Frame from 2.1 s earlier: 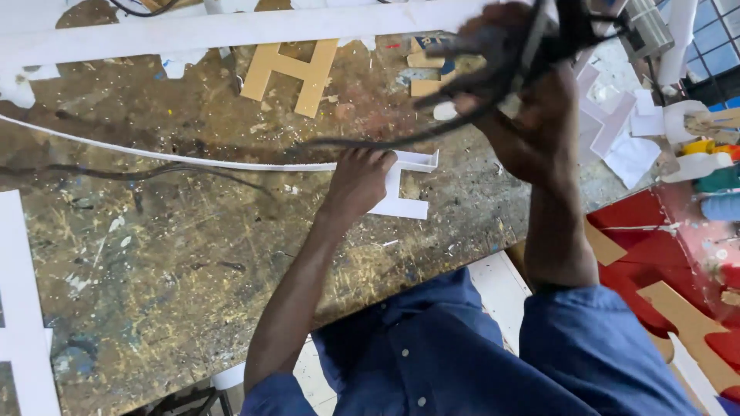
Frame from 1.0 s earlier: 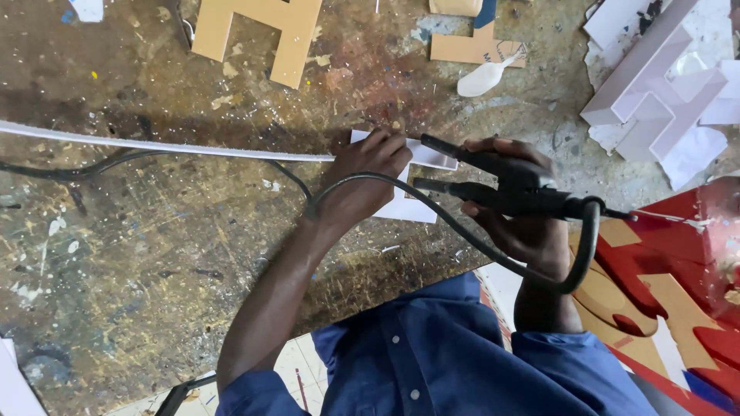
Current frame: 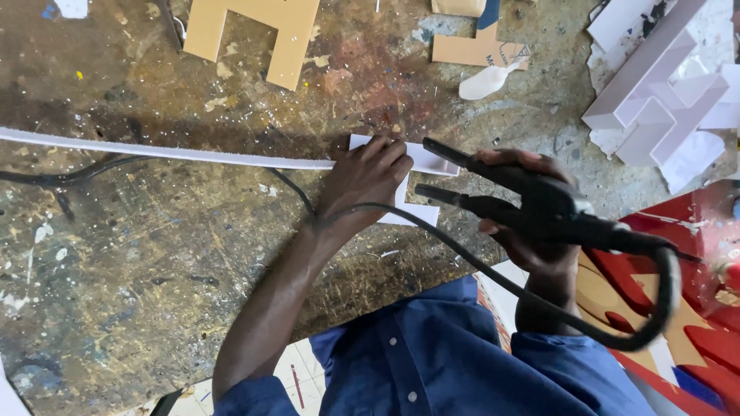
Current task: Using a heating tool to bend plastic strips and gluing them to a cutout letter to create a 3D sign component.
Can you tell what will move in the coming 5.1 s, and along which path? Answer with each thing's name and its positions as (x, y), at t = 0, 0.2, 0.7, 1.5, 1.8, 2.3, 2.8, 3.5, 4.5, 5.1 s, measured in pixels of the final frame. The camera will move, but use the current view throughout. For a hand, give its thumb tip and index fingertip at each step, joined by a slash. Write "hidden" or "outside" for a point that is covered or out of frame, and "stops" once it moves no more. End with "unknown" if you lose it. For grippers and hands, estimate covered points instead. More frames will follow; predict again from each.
black corded heating tongs: (543, 210) (536, 219) (534, 217) (528, 202) (522, 190) (507, 199) (495, 211) (491, 199) (478, 185) (477, 189)
long white plastic strip: (229, 158) (232, 158) (238, 162) (235, 161) (236, 162) (225, 167) (210, 161) (173, 156) (157, 131) (144, 139)
left hand: (386, 178)/(397, 171) (391, 177)/(402, 168) (390, 174)/(400, 169) (400, 171)/(407, 168) (401, 170)/(409, 159) (398, 172)/(405, 166) (393, 172)/(415, 134) (405, 175)/(413, 164) (400, 169)/(415, 161) (390, 188)/(412, 155)
right hand: (471, 226)/(517, 157) (468, 230)/(506, 163) (463, 233)/(506, 162) (484, 211)/(513, 137) (475, 200)/(507, 127) (464, 219)/(485, 141) (443, 231)/(464, 166) (438, 227)/(450, 191) (430, 226)/(451, 158) (431, 226)/(448, 171)

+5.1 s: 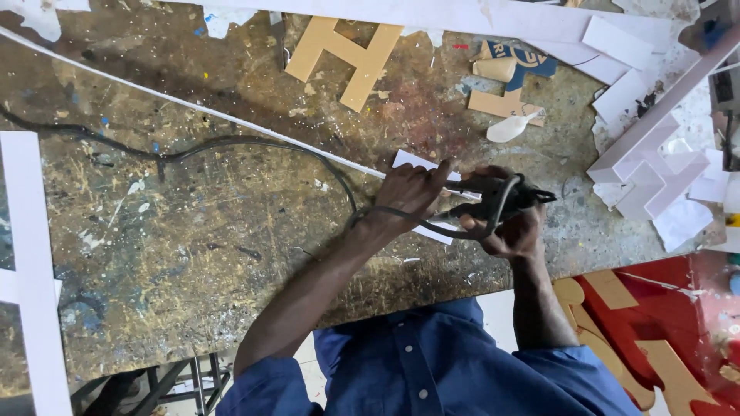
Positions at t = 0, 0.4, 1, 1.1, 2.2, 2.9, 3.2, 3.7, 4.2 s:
black corded heating tongs: (499, 200) (500, 178) (222, 187) (217, 172) stops
long white plastic strip: (243, 122) (223, 118) (206, 121) (225, 122) (254, 130) (260, 129) (257, 138) (256, 146) (260, 145)
white cutout letter H: (427, 199) (427, 201) (433, 189) (436, 200) (423, 177) stops
left hand: (423, 198)/(447, 172) (441, 195)/(448, 170) (454, 194)/(438, 182) (430, 167)/(421, 170) (434, 194)/(451, 171) (434, 188)/(437, 191) (426, 186)/(441, 183) (423, 190)/(433, 191) (424, 191)/(432, 191)
right hand: (461, 218)/(479, 176) (473, 223)/(498, 171) (232, 202)/(232, 175) (303, 179)/(302, 142) (461, 210)/(465, 192) (452, 213)/(457, 188) (456, 209)/(456, 190) (454, 191)/(456, 189) (452, 192)/(454, 188)

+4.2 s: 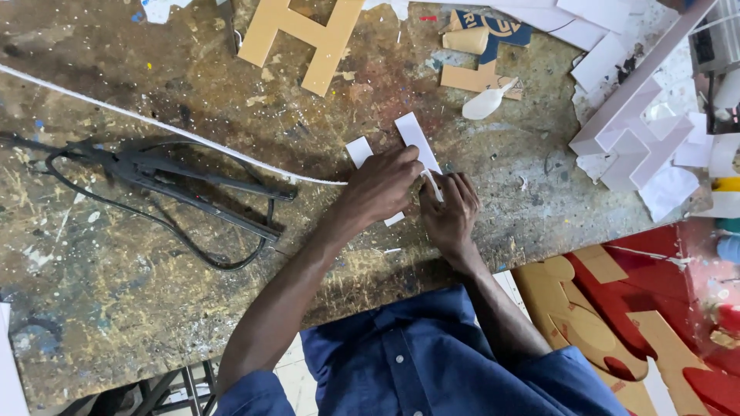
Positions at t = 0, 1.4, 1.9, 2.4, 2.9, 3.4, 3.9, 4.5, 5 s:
long white plastic strip: (214, 146) (233, 133) (224, 131) (218, 130) (219, 127) (247, 127) (278, 124) (284, 119) (287, 123)
white cutout letter H: (395, 169) (402, 156) (401, 154) (402, 156) (404, 155) stops
small white glue bottle: (483, 103) (483, 103) (483, 103) (483, 103) (481, 95) (463, 120) (454, 143) (435, 139) (460, 132)
left hand: (397, 182)/(405, 181) (404, 161)/(412, 158) (398, 159)/(401, 169) (400, 166)/(398, 173) (399, 170)/(400, 171) (403, 176)/(404, 171) (409, 186)/(410, 167) (410, 169)/(411, 170) (409, 180)/(411, 167)
right hand: (425, 181)/(427, 177) (420, 197)/(427, 177) (415, 198)/(427, 177) (423, 197)/(427, 179) (473, 105)/(485, 75) (460, 117)/(460, 113) (444, 144)/(449, 130) (428, 138)/(431, 126) (449, 135)/(452, 124)

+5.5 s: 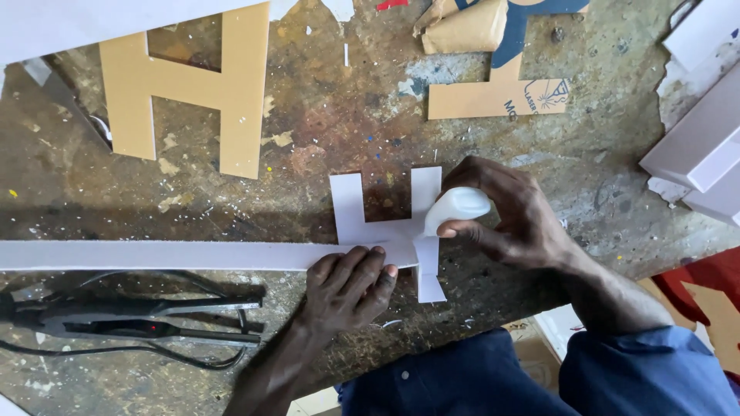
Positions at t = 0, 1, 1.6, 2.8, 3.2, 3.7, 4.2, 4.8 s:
long white plastic strip: (208, 257) (127, 283) (120, 284) (103, 305) (103, 295) (144, 339) (109, 321) (110, 310)
white cutout letter H: (388, 233) (390, 240) (389, 245) (387, 253) (390, 240) (397, 265) (391, 258) (389, 254)
small white glue bottle: (457, 208) (505, 171) (511, 165) stops
left hand: (391, 278)/(393, 267) (391, 260)/(383, 267) (390, 264)/(383, 268) (379, 256)/(380, 263) (382, 251)/(382, 257) (355, 274)/(368, 289) (348, 261)/(354, 273) (359, 253)/(368, 265)
right hand: (440, 233)/(444, 201) (481, 214)/(495, 164) (549, 212)/(560, 202) (412, 285)/(407, 275) (413, 268)/(407, 255) (422, 278)/(414, 274) (415, 276)/(408, 267) (411, 279)/(408, 269)

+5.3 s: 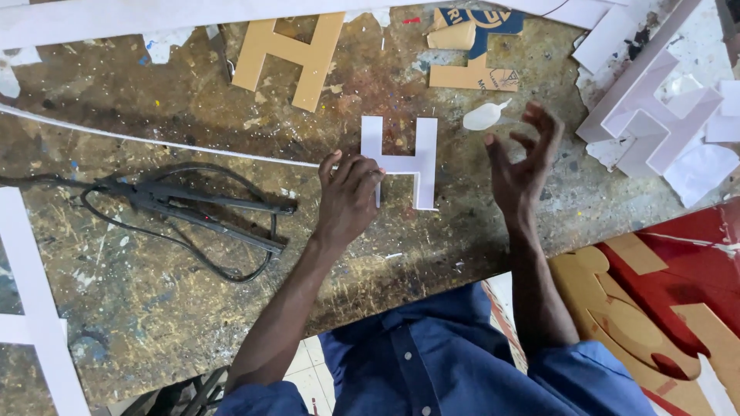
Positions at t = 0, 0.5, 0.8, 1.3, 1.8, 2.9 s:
long white plastic strip: (208, 150) (221, 152) (245, 149) (256, 156) (259, 153) (251, 163)
small white glue bottle: (483, 116) (433, 106) (428, 139) (427, 143) (422, 145) (478, 109)
left hand: (377, 174)/(382, 179) (368, 177)/(377, 175) (369, 171)/(378, 174) (369, 170)/(374, 177) (373, 168)/(374, 175) (363, 183)/(376, 181)
right hand: (488, 131)/(518, 113) (426, 114)/(432, 94) (410, 134)/(413, 124) (410, 134)/(413, 122) (407, 137)/(409, 123) (468, 102)/(475, 90)

